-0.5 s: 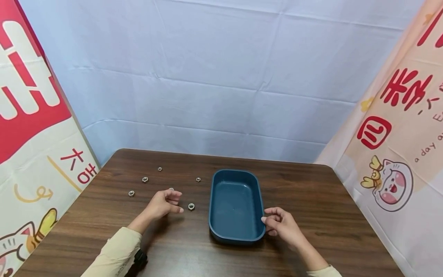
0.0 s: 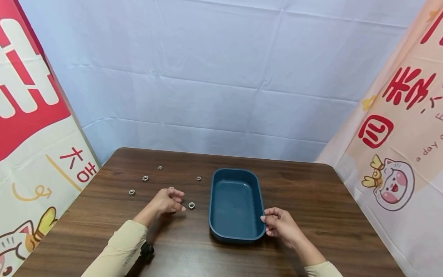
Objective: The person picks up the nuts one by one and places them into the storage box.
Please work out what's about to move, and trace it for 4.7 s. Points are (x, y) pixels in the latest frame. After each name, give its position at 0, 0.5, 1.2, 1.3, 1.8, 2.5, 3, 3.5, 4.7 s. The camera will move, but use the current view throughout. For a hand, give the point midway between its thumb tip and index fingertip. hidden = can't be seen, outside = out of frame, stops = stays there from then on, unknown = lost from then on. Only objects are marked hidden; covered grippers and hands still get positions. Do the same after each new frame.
large silver hex nut: (192, 205) (192, 205) (192, 205) (192, 205) (192, 205) (192, 203) (192, 196) (192, 198) (204, 189)
left hand: (190, 202) (193, 205) (194, 207) (194, 207) (197, 208) (198, 207) (198, 198) (199, 199) (210, 191)

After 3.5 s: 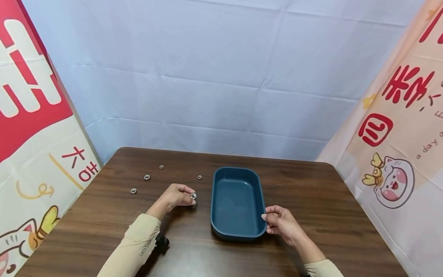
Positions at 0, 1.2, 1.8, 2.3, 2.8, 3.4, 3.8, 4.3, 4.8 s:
large silver hex nut: (193, 196) (205, 187) (215, 180) (222, 175) (230, 173) (237, 172) (242, 176) (246, 180) (247, 183)
left hand: (200, 198) (212, 189) (221, 182) (229, 176) (236, 175) (243, 174) (249, 177) (252, 180) (253, 183)

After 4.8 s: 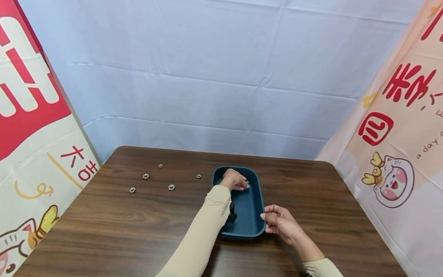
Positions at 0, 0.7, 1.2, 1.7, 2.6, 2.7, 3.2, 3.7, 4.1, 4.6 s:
left hand: (253, 182) (250, 187) (253, 185) (257, 191) (254, 188) (253, 185) (235, 180) (217, 176) (210, 175) (206, 174)

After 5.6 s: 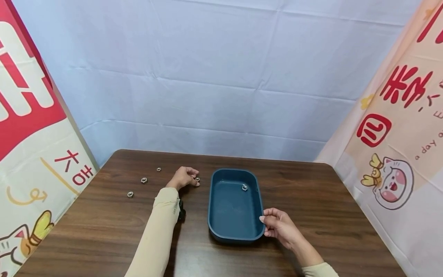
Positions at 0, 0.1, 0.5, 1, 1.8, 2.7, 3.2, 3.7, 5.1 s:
small silver hex nut: (197, 179) (197, 179) (197, 179) (197, 180) (200, 178) (203, 178) (210, 176) (219, 174) (237, 179)
left hand: (204, 179) (204, 180) (204, 181) (203, 182) (205, 180) (210, 179) (216, 178) (225, 176) (243, 179)

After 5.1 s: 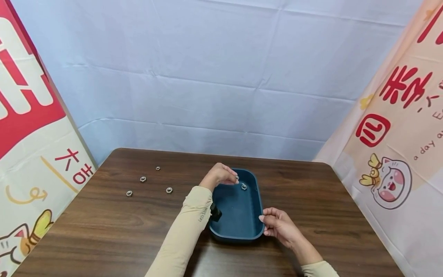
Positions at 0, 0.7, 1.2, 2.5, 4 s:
left hand: (243, 179) (244, 183) (243, 185) (243, 187) (237, 186)

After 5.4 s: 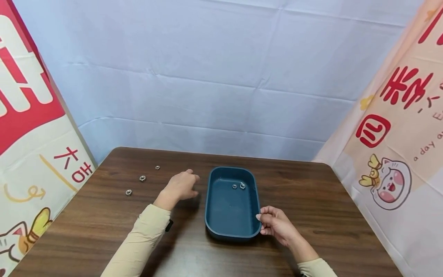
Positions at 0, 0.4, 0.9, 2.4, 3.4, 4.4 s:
large silver hex nut: (168, 189) (168, 189) (168, 189) (170, 189) (170, 187) (182, 188)
left hand: (204, 187) (193, 185) (181, 188) (175, 190) (174, 190) (186, 190)

